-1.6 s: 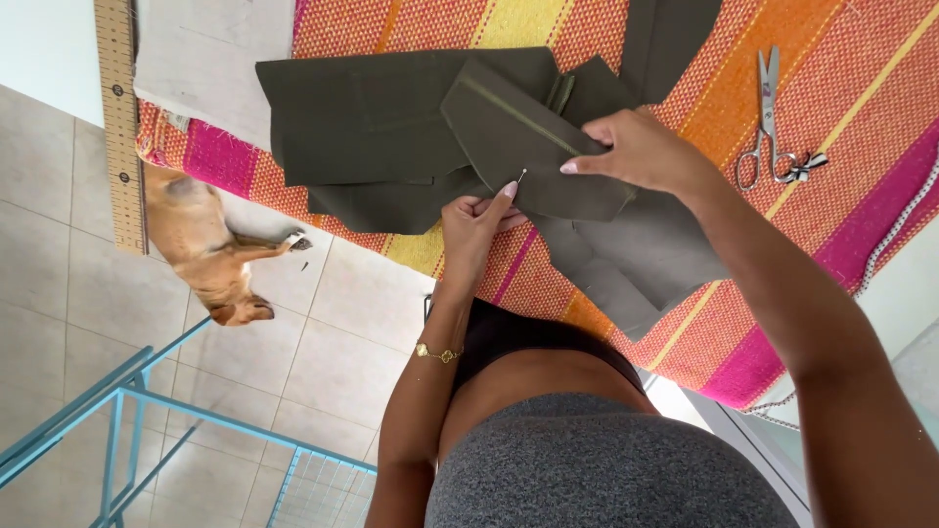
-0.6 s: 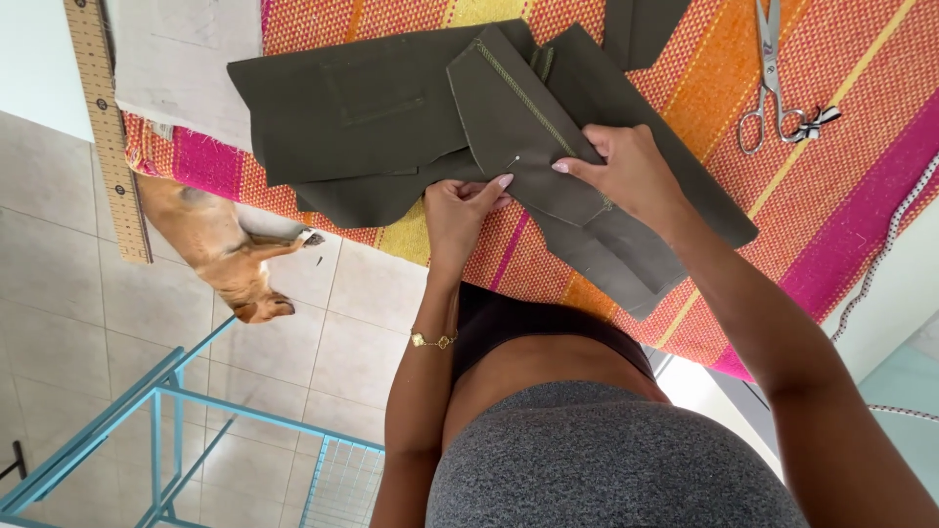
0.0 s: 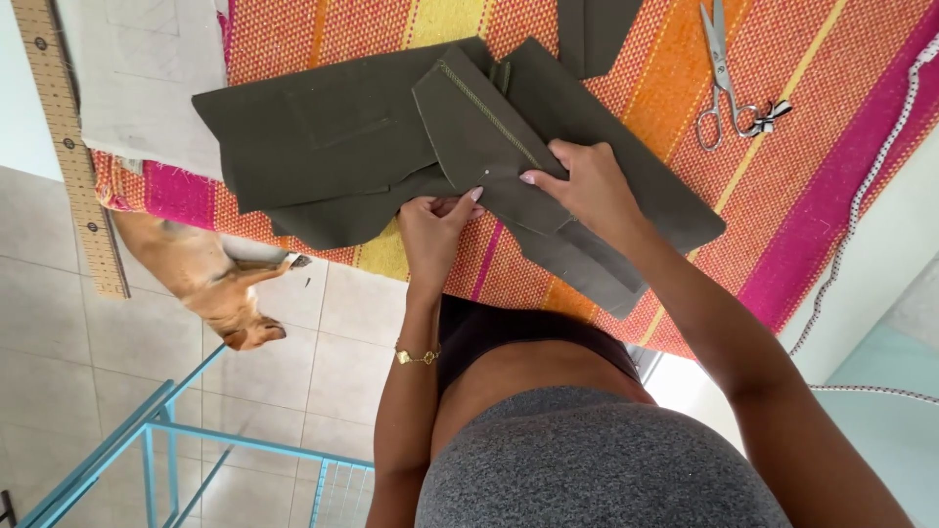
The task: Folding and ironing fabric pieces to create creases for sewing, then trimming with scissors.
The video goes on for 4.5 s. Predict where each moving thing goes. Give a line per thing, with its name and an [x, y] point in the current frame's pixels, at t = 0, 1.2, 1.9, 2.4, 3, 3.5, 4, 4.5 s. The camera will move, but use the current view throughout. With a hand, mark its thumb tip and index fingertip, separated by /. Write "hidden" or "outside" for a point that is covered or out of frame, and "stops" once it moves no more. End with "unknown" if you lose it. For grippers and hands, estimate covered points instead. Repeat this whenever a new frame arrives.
olive fabric flap with stitched edge: [489, 141] [468, 135] [492, 144] [491, 144] [475, 132] stops
right hand: [533, 174]/[566, 181] [528, 230]/[497, 206] outside [793, 37]/[801, 32] [507, 189]/[507, 173] [504, 191]/[508, 176] [502, 190]/[505, 184] [495, 189]/[503, 189]

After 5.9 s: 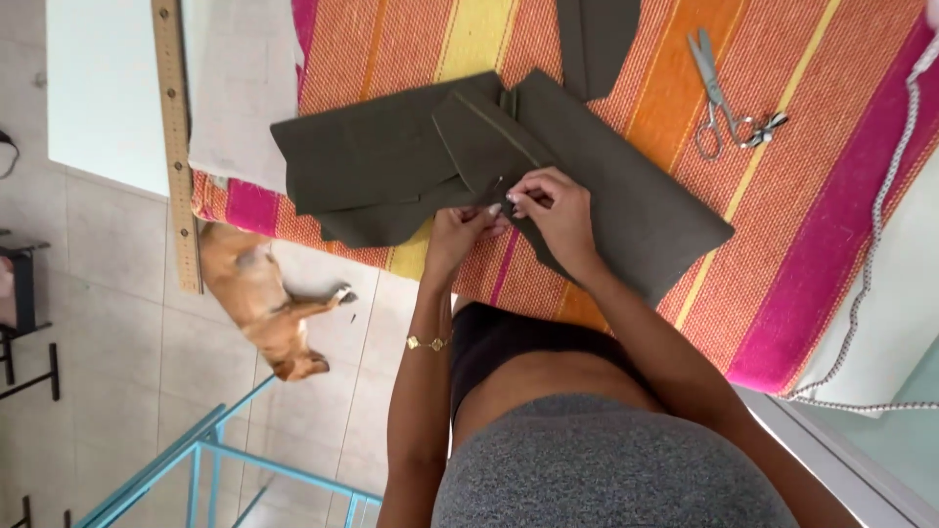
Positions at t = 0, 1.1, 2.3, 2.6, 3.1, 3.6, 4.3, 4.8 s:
olive fabric flap with stitched edge: [491, 147] [515, 163] [514, 166] [511, 167] [504, 155] stops
left hand: [499, 209]/[498, 205] [514, 215]/[507, 220] [517, 216]/[508, 226] [516, 216]/[502, 233] [513, 221]/[508, 221] [514, 223]/[508, 221] [511, 223]/[500, 217] [515, 223]/[507, 222]
right hand: [509, 195]/[514, 192] [557, 211]/[575, 212] outside [766, 12]/[774, 9] [533, 214]/[522, 214] [534, 209]/[522, 211] [526, 207]/[527, 213] [526, 211]/[523, 212]

